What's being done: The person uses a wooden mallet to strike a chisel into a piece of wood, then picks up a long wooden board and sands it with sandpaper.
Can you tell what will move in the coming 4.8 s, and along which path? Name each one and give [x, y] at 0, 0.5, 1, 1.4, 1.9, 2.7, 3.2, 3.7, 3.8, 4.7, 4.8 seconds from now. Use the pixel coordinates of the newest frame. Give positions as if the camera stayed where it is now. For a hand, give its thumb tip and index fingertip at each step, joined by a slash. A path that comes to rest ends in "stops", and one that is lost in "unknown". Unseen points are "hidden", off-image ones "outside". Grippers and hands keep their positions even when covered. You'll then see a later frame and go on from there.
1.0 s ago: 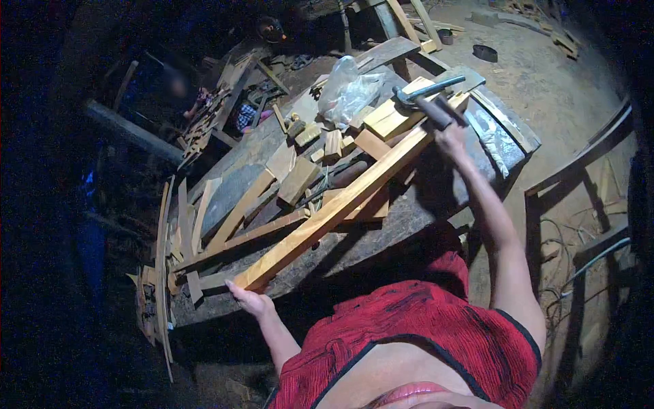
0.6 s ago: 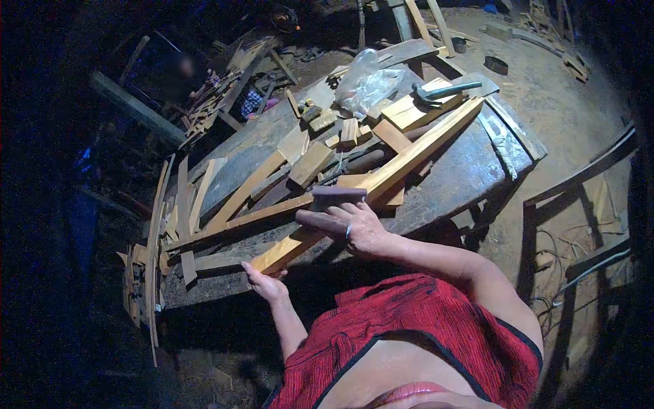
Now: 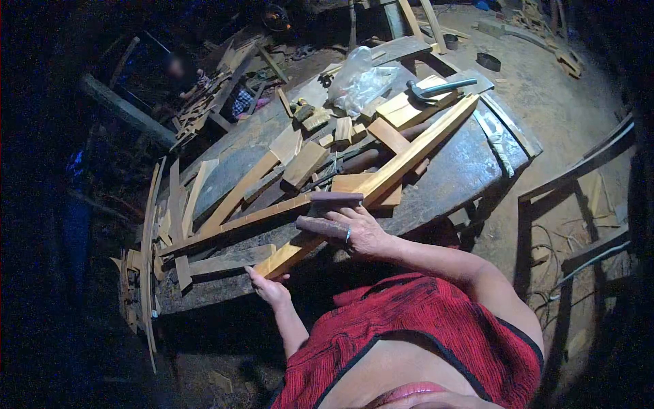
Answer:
long yellow wooden board: [370, 190] [372, 189] [373, 189] [372, 190] [369, 188] [361, 178] [359, 181] [373, 165] [372, 165] [360, 186] [365, 185]
curled dark sandpaper sheet: [329, 213] [329, 214] [330, 215] [330, 216] [327, 210] [363, 192] [391, 160] [467, 95] [471, 89] [316, 221] [318, 225]
left hand: [245, 271]/[259, 261] [246, 270]/[261, 261] [261, 264]/[266, 259] [262, 265]/[264, 259] [264, 266]/[261, 260] [251, 257]/[252, 258] [249, 255]/[253, 256] [244, 251]/[248, 253] [242, 251]/[245, 253] [245, 265]/[265, 259] [248, 265]/[268, 260]
right hand: [340, 243]/[321, 222] [339, 240]/[319, 221] [341, 246]/[316, 223] [340, 242]/[315, 223] [337, 236]/[316, 219] [372, 214]/[357, 197] [399, 184]/[388, 161] [454, 99]/[459, 97] [459, 93]/[466, 97] [329, 254]/[301, 235] [332, 254]/[306, 237]

